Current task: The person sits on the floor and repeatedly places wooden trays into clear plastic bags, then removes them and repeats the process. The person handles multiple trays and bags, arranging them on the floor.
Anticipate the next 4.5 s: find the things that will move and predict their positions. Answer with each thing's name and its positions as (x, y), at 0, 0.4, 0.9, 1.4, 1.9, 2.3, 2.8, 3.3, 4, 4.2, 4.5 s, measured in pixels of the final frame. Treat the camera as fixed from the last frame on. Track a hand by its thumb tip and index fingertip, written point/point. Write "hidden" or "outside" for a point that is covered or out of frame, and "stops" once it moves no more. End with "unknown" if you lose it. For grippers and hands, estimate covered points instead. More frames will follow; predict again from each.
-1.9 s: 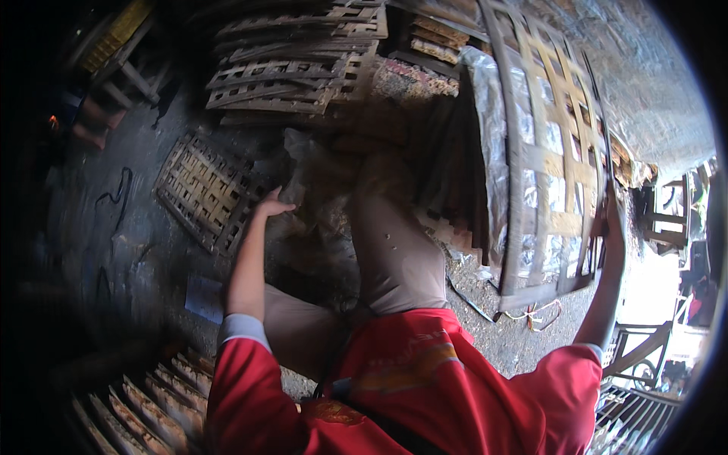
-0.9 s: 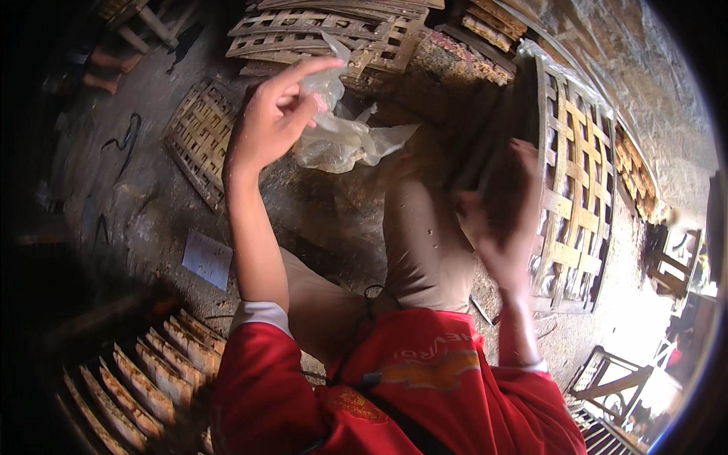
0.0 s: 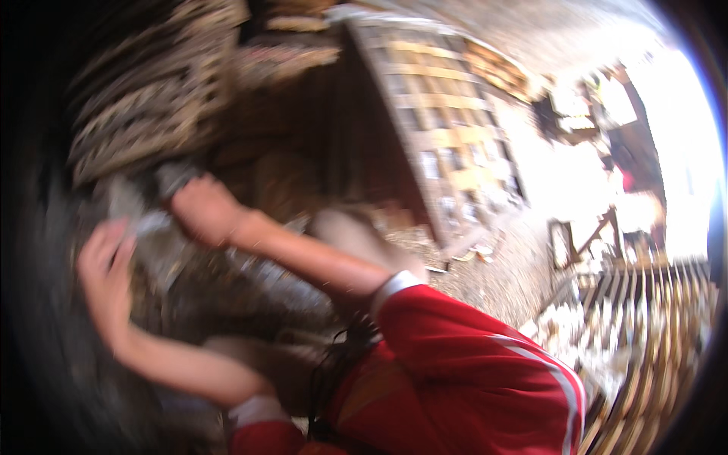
clear plastic sheet: (148, 227) (170, 212) (177, 221) (164, 225) (299, 172) (318, 120) hidden hidden hidden hidden (62, 192)
left hand: (132, 241)/(125, 226) (127, 201)/(118, 220) (100, 210)/(97, 232) (84, 214)/(84, 231) (184, 231)/(171, 162) (182, 272)/(170, 254) unknown
right hand: (195, 220)/(195, 215) (186, 222)/(188, 197) (218, 210)/(220, 207) (271, 193)/(271, 187) (245, 186)/(244, 182) (221, 241)/(219, 223) unknown

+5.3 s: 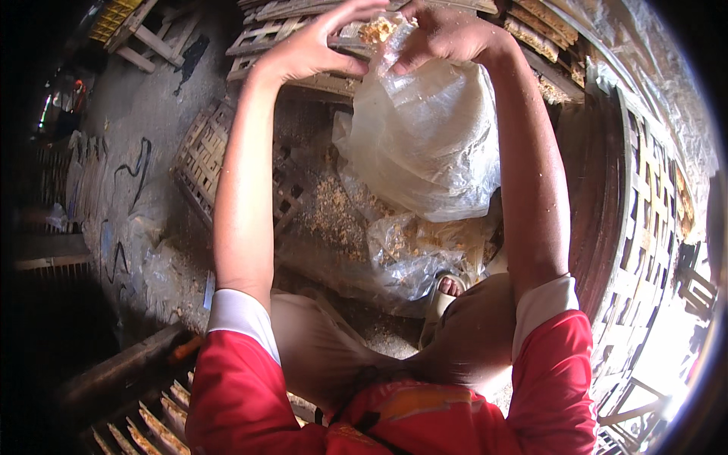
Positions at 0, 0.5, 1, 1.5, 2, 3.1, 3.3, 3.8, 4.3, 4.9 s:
clear plastic sheet: (423, 136) (418, 133) (372, 125) (362, 114) (367, 110) (390, 116) (390, 124) (378, 102) (415, 81) (398, 57)
left hand: (370, 66)/(384, 14) (401, 64)/(384, 44) (397, 70)/(396, 42) (370, 51)/(360, 29) (324, 53)/(318, 31) outside outside outside outside (353, 38)/outside
right hand: (403, 70)/(391, 55) (427, 79)/(410, 29) (431, 67)/(436, 52) (452, 70)/(456, 59) (485, 74)/(491, 75) (473, 96)/(474, 83) (415, 59)/(419, 42) (469, 36)/(454, 14) (456, 62)/(463, 56) (466, 54)/(468, 46)

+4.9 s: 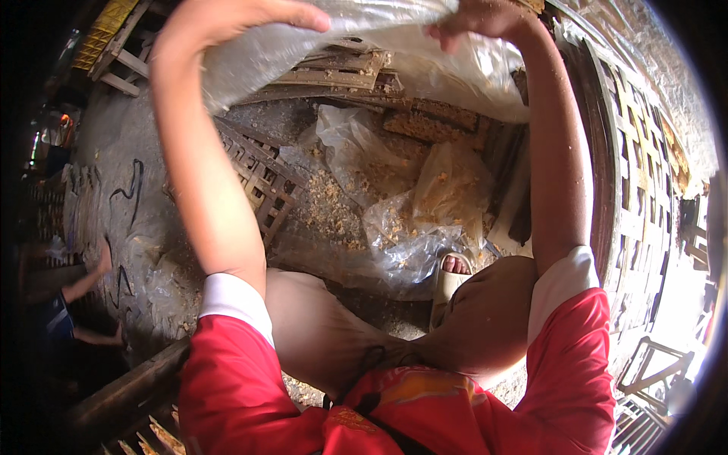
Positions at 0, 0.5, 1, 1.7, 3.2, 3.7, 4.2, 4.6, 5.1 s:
clear plastic sheet: (364, 34) (387, 36) (355, 58) (376, 67) (279, 82) (270, 78) (263, 87) (349, 115) (359, 109)
left hand: (319, 18)/outside outside outside outside unknown
right hand: (427, 25)/(430, 20) (470, 13)/outside outside outside (370, 87)/(379, 79) (398, 94)/(406, 84) (414, 88)/(418, 85) (375, 36)/(363, 34) (373, 29)/(372, 25)

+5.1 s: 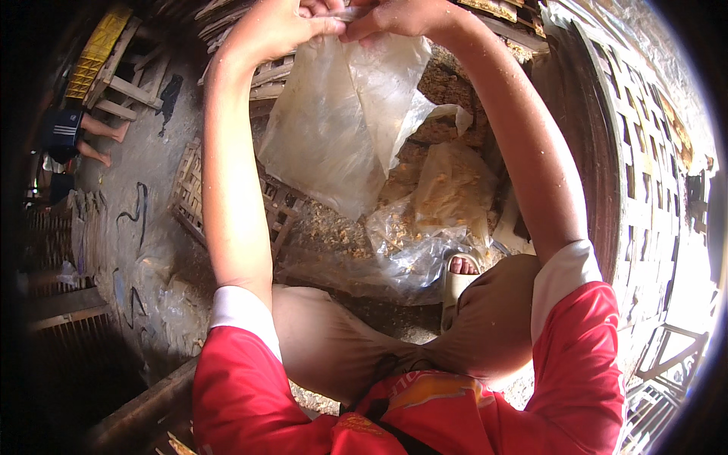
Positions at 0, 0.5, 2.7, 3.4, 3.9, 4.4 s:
clear plastic sheet: (347, 119) (345, 98) hidden (667, 189) (675, 179) (675, 159)
left hand: (337, 25)/(337, 11) (318, 14)/outside unknown
right hand: (352, 34)/(351, 30) (349, 7)/(359, 12) unknown

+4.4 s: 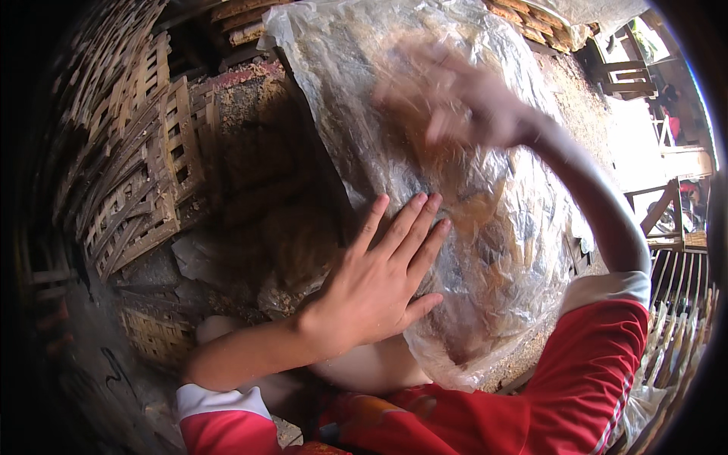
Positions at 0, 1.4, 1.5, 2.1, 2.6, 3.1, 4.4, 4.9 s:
clear plastic sheet: (438, 171) (457, 205) (455, 217) (212, 435) stops
woven bamboo tray: (159, 336) (159, 336) (159, 336) (159, 336) (174, 332) (163, 350) (511, 178) (460, 151)
crumb-covered clear plastic sheet: (196, 363) (196, 363) (196, 363) (196, 363) (196, 363) (196, 363) (196, 363) (308, 244)
left hand: (439, 294)/(441, 221) (428, 290)/(442, 215) (435, 291)/(446, 216) (280, 245)/(241, 208) (202, 369)/(201, 372) (174, 389)/(174, 384) (239, 275)/(251, 225) (303, 245)/(308, 221)
right hand: (448, 34)/outside (494, 193)/(482, 158) (510, 154)/(504, 120) (329, 194)/(264, 179) (228, 264)/(186, 267) (233, 247)/(199, 235) (686, 150)/(676, 157) (581, 152)/(576, 175)

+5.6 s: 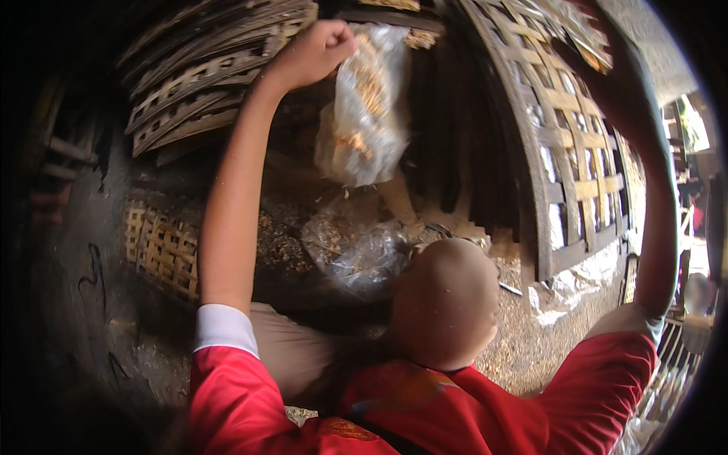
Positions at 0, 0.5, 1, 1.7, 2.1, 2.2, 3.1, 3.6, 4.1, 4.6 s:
woven bamboo tray: (557, 125) (559, 141) stops
crumb-covered clear plastic sheet: (364, 108) (265, 66) (246, 58) (197, 98) (266, 23) (274, 11) (222, 135) (232, 122) (221, 134) (202, 111)
left hand: (353, 50)/(348, 51) (218, 27)/(219, 33) (171, 31)/(169, 8) unknown
right hand: (567, 47)/(579, 3) outside outside unknown

